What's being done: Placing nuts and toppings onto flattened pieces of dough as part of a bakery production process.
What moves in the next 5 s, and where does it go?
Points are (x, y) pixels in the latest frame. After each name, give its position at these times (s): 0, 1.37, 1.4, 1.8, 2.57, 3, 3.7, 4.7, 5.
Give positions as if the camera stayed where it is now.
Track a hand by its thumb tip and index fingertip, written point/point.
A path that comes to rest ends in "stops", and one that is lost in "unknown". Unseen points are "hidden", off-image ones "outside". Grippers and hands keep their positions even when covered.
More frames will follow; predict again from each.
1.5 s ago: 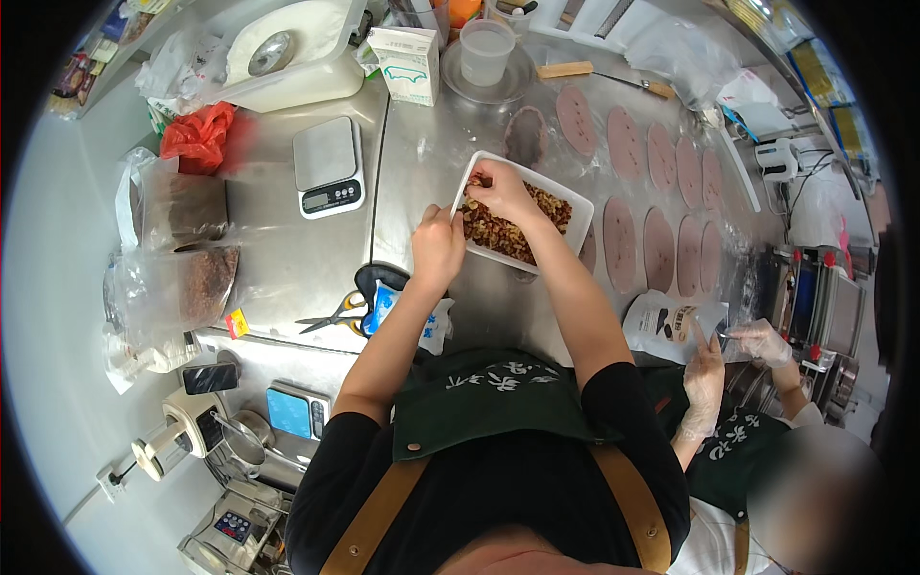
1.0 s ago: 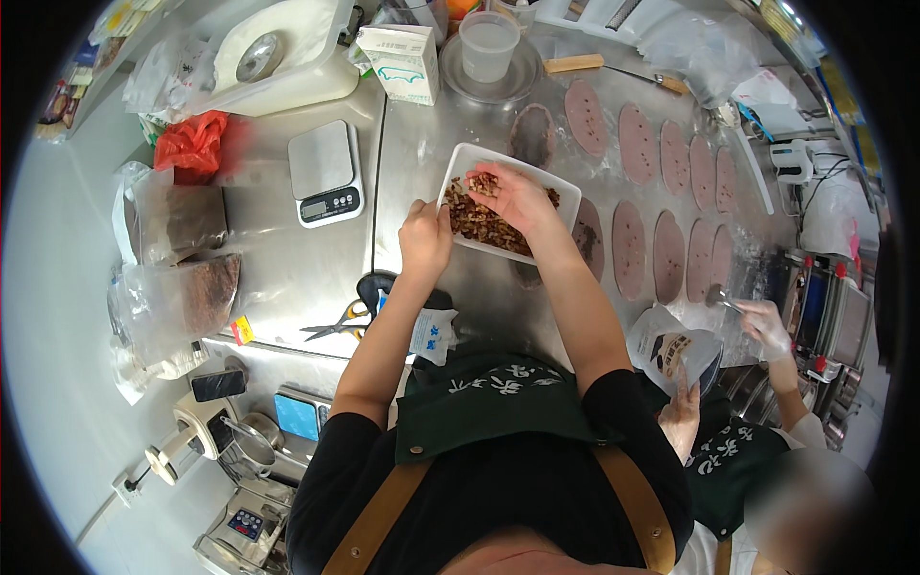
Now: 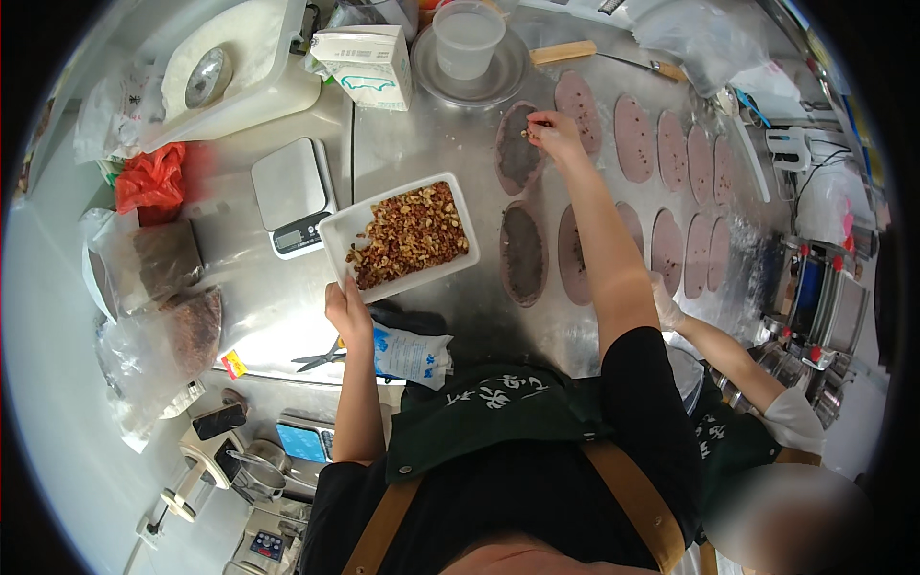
white rectangular tray of chopped nuts: (401, 237) (413, 238) (413, 238) (412, 239) (413, 240) (414, 240) (421, 236) stops
handful of chopped nuts: (530, 134) (522, 144) (522, 142) (522, 141) (512, 140) (514, 141) stops
left hand: (347, 280)/(352, 284) (359, 277)/(361, 289) (359, 277)/(361, 288) (359, 277)/(361, 286) (359, 276)/(363, 281) (360, 275)/(363, 281) (371, 273)/(375, 277) (374, 272)/(377, 279) unknown
right hand: (529, 125)/(527, 119) (535, 139)/(531, 120) (535, 136)/(531, 117) (536, 139)/(529, 120) (520, 136)/(513, 125) (511, 135)/(510, 132) (449, 219)/(442, 212) (452, 200)/(446, 196) (531, 159)/(532, 153)

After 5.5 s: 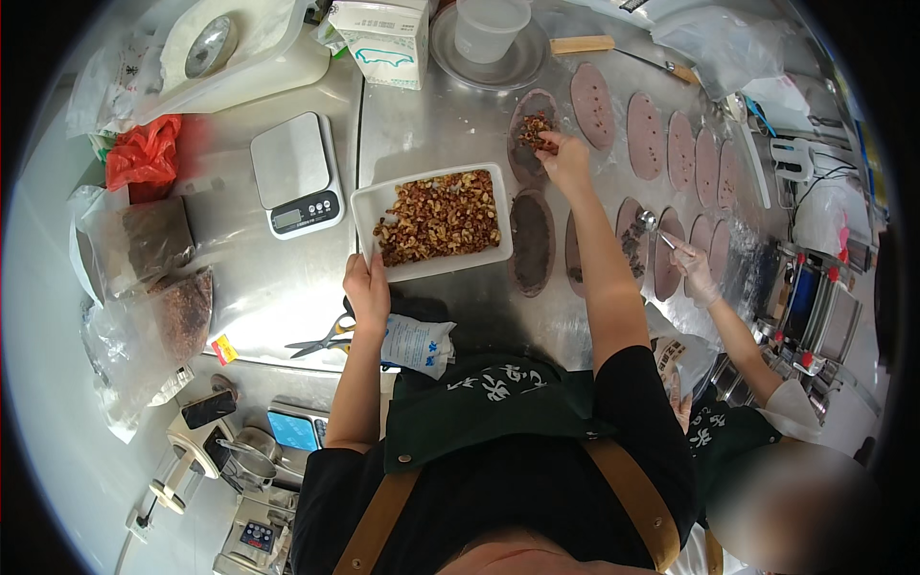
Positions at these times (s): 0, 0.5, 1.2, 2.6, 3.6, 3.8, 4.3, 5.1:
right hand: (540, 154)/(540, 137) (545, 141)/(540, 128) (553, 102)/(544, 91) (463, 207)/(463, 204) (550, 120)/(552, 116) (542, 116)/(544, 109) (546, 130)/(543, 120) (450, 209)/(447, 208)

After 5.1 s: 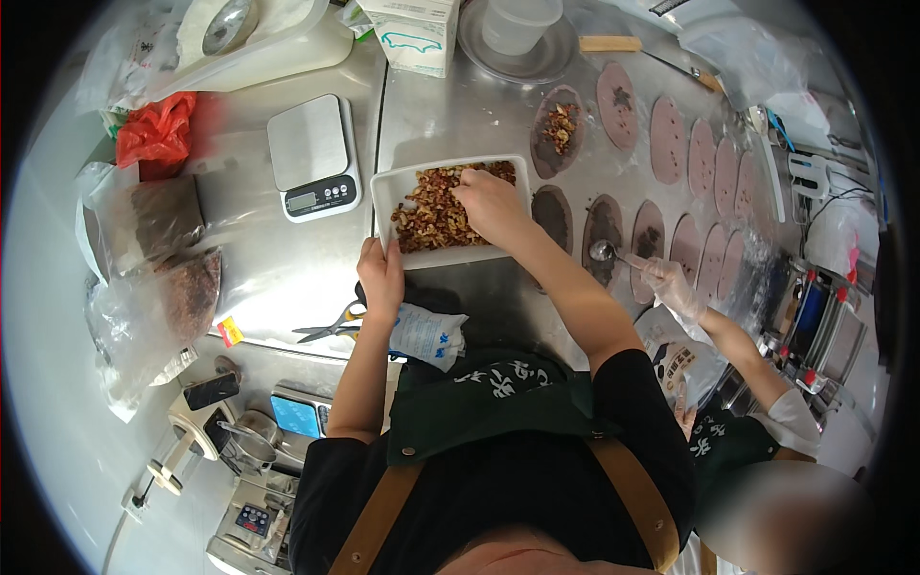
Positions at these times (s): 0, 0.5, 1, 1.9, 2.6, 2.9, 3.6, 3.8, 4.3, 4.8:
small handful of chopped nuts: hidden hidden hidden hidden hidden (500, 189) (555, 137) (557, 137) (570, 145) (566, 147)
right hand: (468, 200)/(465, 199) (461, 202)/(462, 199) (564, 129)/(569, 118) (592, 136)/(592, 125) (485, 216)/(478, 203) (497, 190)/(493, 176) (555, 146)/(554, 130) (559, 146)/(558, 129) (562, 144)/(570, 130) (558, 149)/(565, 133)

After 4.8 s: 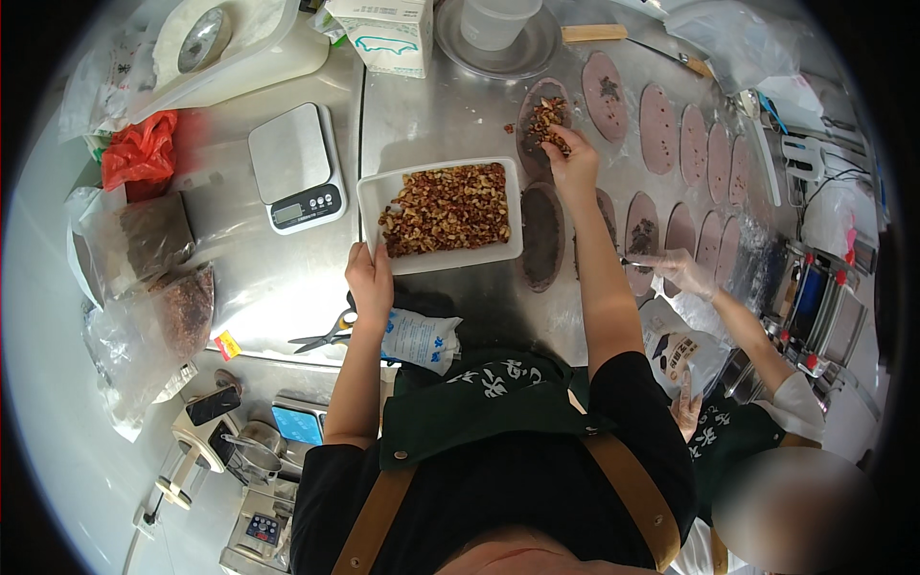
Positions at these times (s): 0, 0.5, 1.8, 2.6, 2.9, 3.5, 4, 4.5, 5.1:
small handful of chopped nuts: (555, 141) (561, 137) (588, 145) (607, 91) stops
left hand: (380, 247)/(381, 254) (426, 168)/(430, 156) (529, 100)/(531, 88) (435, 245)/(437, 231) (433, 254)/(433, 239) (416, 264)/(418, 252) (357, 254)/(353, 241) (354, 250)/(354, 238) (337, 226)/(334, 237)
right hand: (547, 143)/(553, 126) (550, 138)/(557, 122) (572, 145)/(575, 135) (610, 91)/(605, 77) (607, 76)/(602, 64) (619, 84)/(613, 63) (454, 223)/(450, 210) (452, 217)/(450, 208) (464, 224)/(462, 220)

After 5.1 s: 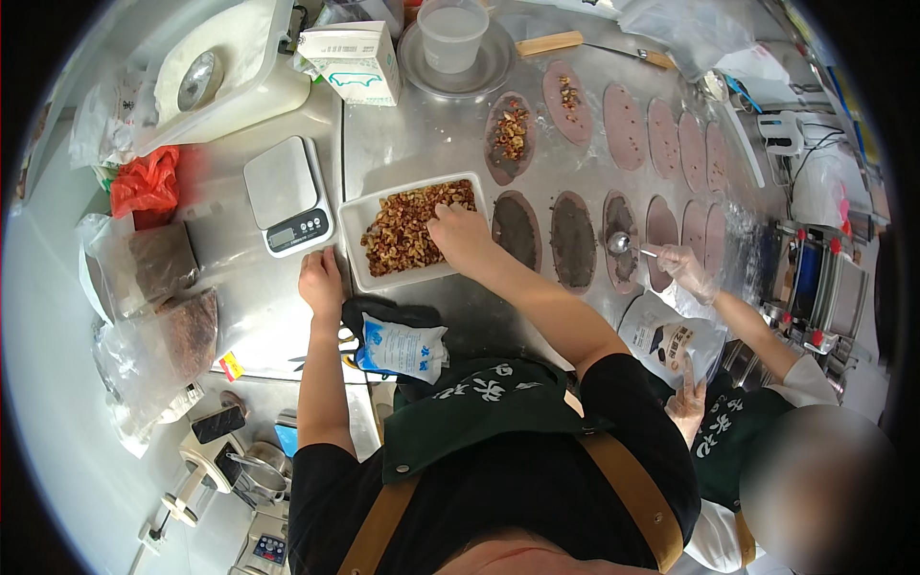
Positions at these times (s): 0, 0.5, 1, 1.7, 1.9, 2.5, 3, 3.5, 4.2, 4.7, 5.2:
right hand: (445, 238)/(443, 235) (445, 237)/(445, 234) (441, 235)/(443, 232) (438, 231)/(439, 229) (438, 230)/(439, 229) (440, 236)/(441, 233) (439, 241)/(439, 236) (583, 113)/(584, 109) (560, 84)/(567, 80) (576, 87)/(577, 87) (560, 99)/(568, 98)

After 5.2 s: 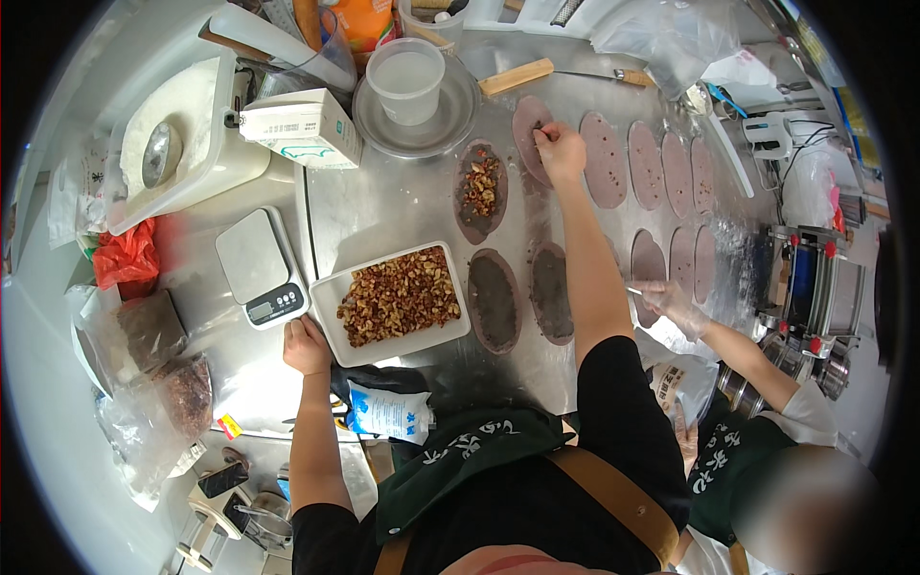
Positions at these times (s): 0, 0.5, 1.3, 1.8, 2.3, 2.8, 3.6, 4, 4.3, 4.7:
right hand: (533, 134)/(542, 132) (568, 128)/(564, 128) (536, 148)/(545, 143) (586, 161)/(581, 157) (549, 140)/(553, 140) (544, 133)/(551, 133) (547, 164)/(547, 160) (431, 296)/(432, 289) (390, 299)/(395, 295) (545, 171)/(552, 165)

